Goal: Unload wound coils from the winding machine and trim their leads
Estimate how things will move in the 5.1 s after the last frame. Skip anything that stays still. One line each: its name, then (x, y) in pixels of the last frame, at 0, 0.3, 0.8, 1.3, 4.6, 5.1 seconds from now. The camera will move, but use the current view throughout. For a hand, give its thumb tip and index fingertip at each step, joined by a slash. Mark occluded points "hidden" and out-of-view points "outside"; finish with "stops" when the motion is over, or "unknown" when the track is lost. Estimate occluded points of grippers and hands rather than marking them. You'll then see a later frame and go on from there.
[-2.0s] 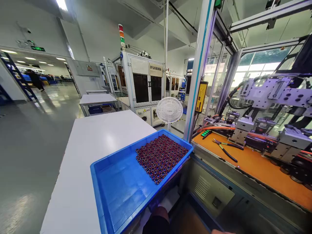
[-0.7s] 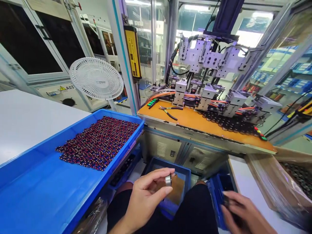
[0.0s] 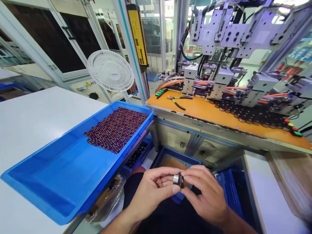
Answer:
silver metal ring: (176, 179) (178, 180) (176, 185) (176, 185) hidden (155, 174)
left hand: (181, 189)/(180, 172) (184, 194)/(182, 173) (182, 199)/(181, 177) (182, 200)/(180, 177) unknown

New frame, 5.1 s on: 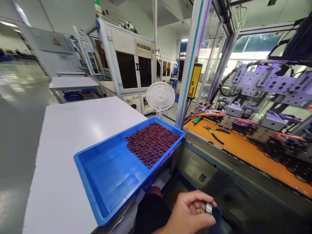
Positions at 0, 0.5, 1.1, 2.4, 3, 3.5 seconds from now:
silver metal ring: (209, 208) (229, 225) (228, 233) outside outside outside
black ring-shaped coil part: hidden hidden outside outside (225, 230) outside
left hand: (218, 227)/(213, 201) outside/(234, 215) outside/(235, 226) outside (221, 233)/(228, 223) outside

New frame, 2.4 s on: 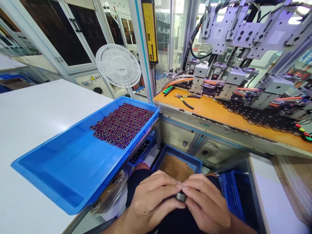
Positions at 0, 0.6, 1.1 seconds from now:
silver metal ring: (180, 196) (182, 190) (184, 193)
black ring-shaped coil part: (182, 192) (182, 183) (184, 189)
left hand: (183, 204)/(190, 187) (177, 188)/(186, 177) (186, 199)/(187, 189)

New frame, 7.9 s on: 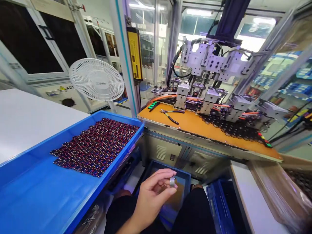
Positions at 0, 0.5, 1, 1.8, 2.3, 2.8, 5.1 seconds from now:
silver metal ring: (172, 182) (174, 185) (183, 192) (181, 199) (180, 203) (180, 204) hidden
black ring-shaped coil part: hidden hidden (215, 211) (185, 198) (184, 204) (183, 205) hidden
left hand: (175, 188)/(175, 177) (176, 192)/(176, 180) (186, 202)/(187, 190) (187, 212)/(185, 190) (187, 219)/(183, 193) (186, 221)/(183, 194) unknown

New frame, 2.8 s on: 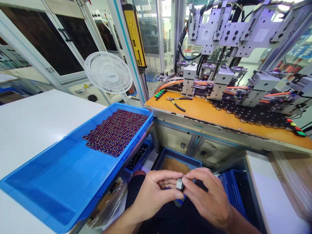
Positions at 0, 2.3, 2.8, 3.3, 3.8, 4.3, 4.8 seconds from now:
silver metal ring: (179, 185) hidden hidden (161, 179) (173, 185) stops
black ring-shaped coil part: hidden hidden hidden (186, 171) (178, 187) stops

